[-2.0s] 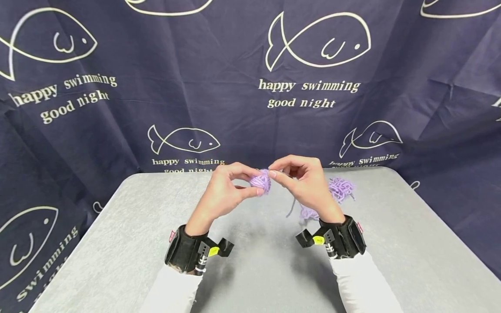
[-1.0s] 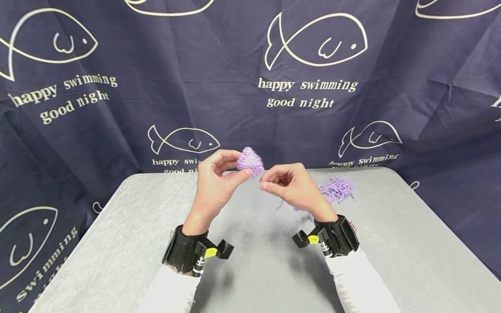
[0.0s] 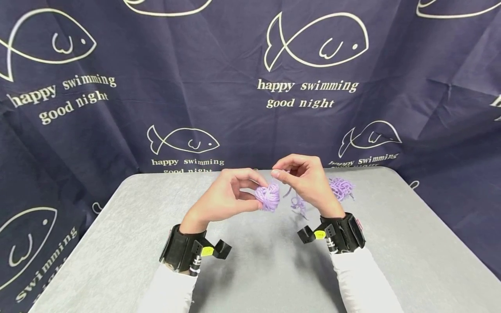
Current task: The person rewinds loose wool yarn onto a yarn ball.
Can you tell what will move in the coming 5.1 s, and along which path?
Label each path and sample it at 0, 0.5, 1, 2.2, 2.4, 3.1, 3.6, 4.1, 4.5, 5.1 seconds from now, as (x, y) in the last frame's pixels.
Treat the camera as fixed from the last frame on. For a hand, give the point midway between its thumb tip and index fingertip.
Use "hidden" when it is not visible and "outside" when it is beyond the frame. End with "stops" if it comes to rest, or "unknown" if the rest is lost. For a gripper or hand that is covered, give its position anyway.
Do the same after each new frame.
purple yarn ball: (268, 197) (240, 156) (229, 155) (260, 176) (250, 165) (256, 177) (271, 194) (251, 161) (251, 172) (271, 202)
loose purple yarn strand: (274, 174) (268, 173) (264, 180) (273, 172) (266, 179) (269, 173) (275, 169) (262, 182) (263, 182) (274, 170)
left hand: (263, 199) (232, 159) (225, 159) (252, 184) (243, 171) (255, 178) (266, 196) (245, 164) (247, 175) (265, 202)
right hand: (271, 172) (267, 176) (263, 183) (268, 173) (262, 181) (268, 174) (273, 169) (260, 186) (260, 185) (271, 170)

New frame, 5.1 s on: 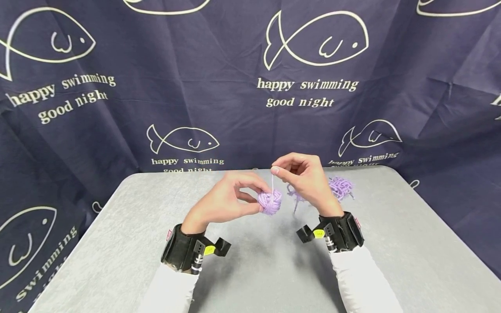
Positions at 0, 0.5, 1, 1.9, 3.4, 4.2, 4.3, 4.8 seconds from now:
purple yarn ball: (270, 201) (250, 161) (249, 169) (261, 183) (256, 179) (233, 160) (238, 165) (256, 201)
loose purple yarn strand: (273, 170) (265, 178) (263, 180) (273, 175) (271, 177) (261, 179) (265, 175) (289, 156)
left hand: (264, 202) (243, 164) (244, 171) (254, 185) (247, 180) (228, 161) (233, 167) (251, 202)
right hand: (271, 169) (261, 181) (260, 182) (263, 178) (263, 178) (258, 181) (263, 176) (289, 156)

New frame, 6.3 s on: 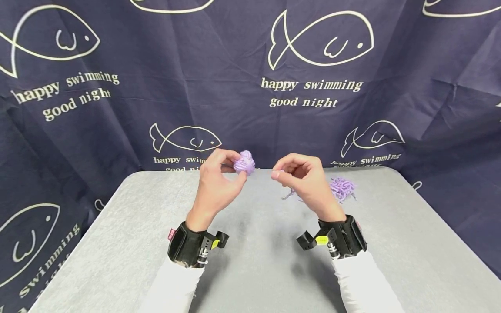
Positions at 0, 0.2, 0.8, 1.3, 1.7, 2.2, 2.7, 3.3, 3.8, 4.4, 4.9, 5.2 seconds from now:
purple yarn ball: (244, 163) (252, 178) (267, 197) (242, 155) (243, 157) (258, 173) (266, 186) (249, 157) (256, 169) (269, 189) (255, 159) (248, 157)
loose purple yarn strand: (272, 173) (280, 166) (280, 165) (261, 180) (260, 180) (278, 166) (278, 165) (262, 178) (269, 173) (277, 166) (265, 176) (263, 178)
left hand: (239, 167) (247, 182) (259, 200) (235, 159) (238, 160) (253, 175) (257, 189) (245, 159) (255, 171) (265, 190) (249, 161) (245, 158)
right hand: (270, 174) (281, 165) (280, 164) (259, 182) (259, 183) (277, 164) (278, 164) (260, 181) (268, 175) (276, 165) (264, 179) (262, 179)

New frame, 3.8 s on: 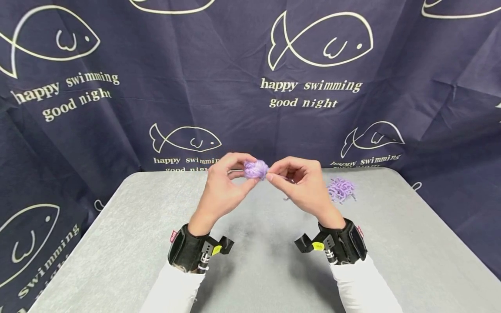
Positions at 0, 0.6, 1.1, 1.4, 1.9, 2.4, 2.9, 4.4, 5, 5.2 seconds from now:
purple yarn ball: (256, 170) (269, 190) (255, 159) (247, 157) (264, 197) (251, 168) (236, 149) (257, 174) (234, 147) (239, 154)
loose purple yarn strand: (268, 174) (277, 166) (265, 177) (263, 178) (283, 162) (275, 167) (264, 175) (272, 166) (260, 179) (259, 181)
left hand: (254, 172) (264, 191) (249, 162) (245, 159) (261, 198) (243, 171) (229, 154) (248, 176) (228, 151) (235, 155)
right hand: (267, 176) (276, 165) (264, 179) (262, 180) (282, 160) (274, 167) (263, 178) (271, 166) (259, 182) (258, 185)

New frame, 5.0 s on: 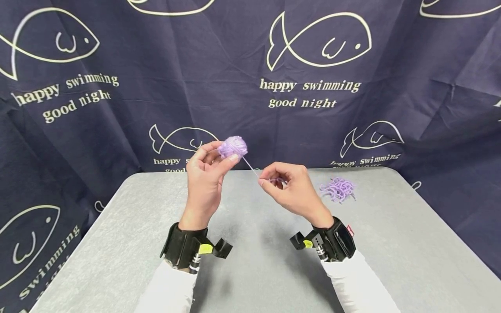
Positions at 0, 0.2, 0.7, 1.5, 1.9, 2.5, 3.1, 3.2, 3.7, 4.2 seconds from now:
purple yarn ball: (233, 148) (238, 154) (251, 177) (251, 169) (239, 152) (246, 171) (261, 189) (259, 181) (237, 153) (239, 160)
loose purple yarn strand: (259, 179) (258, 181) (266, 172) (270, 167) (258, 182) (269, 172) (274, 166) (271, 167) (263, 175) (264, 177)
left hand: (227, 152) (234, 155) (248, 178) (243, 173) (235, 155) (243, 172) (257, 190) (254, 183) (229, 156) (235, 160)
right hand: (258, 182) (257, 185) (265, 174) (267, 169) (257, 184) (267, 172) (272, 165) (269, 167) (261, 177) (262, 179)

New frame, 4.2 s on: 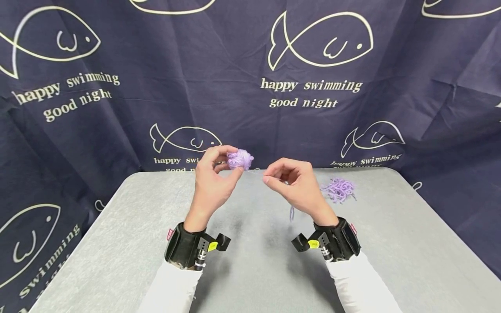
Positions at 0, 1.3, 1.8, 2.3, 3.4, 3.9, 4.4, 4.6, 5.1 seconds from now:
purple yarn ball: (240, 160) (249, 161) (242, 160) (253, 182) (247, 157) (244, 160) (254, 181) (263, 198) (263, 185)
loose purple yarn strand: (265, 177) (264, 174) (261, 178) (277, 165) (259, 181) (261, 179) (276, 167) (281, 163) (275, 168)
left hand: (236, 160) (240, 165) (237, 161) (249, 184) (237, 162) (238, 162) (249, 184) (257, 197) (253, 189)
right hand: (263, 179) (262, 176) (260, 180) (278, 163) (257, 183) (260, 181) (277, 166) (283, 161) (272, 168)

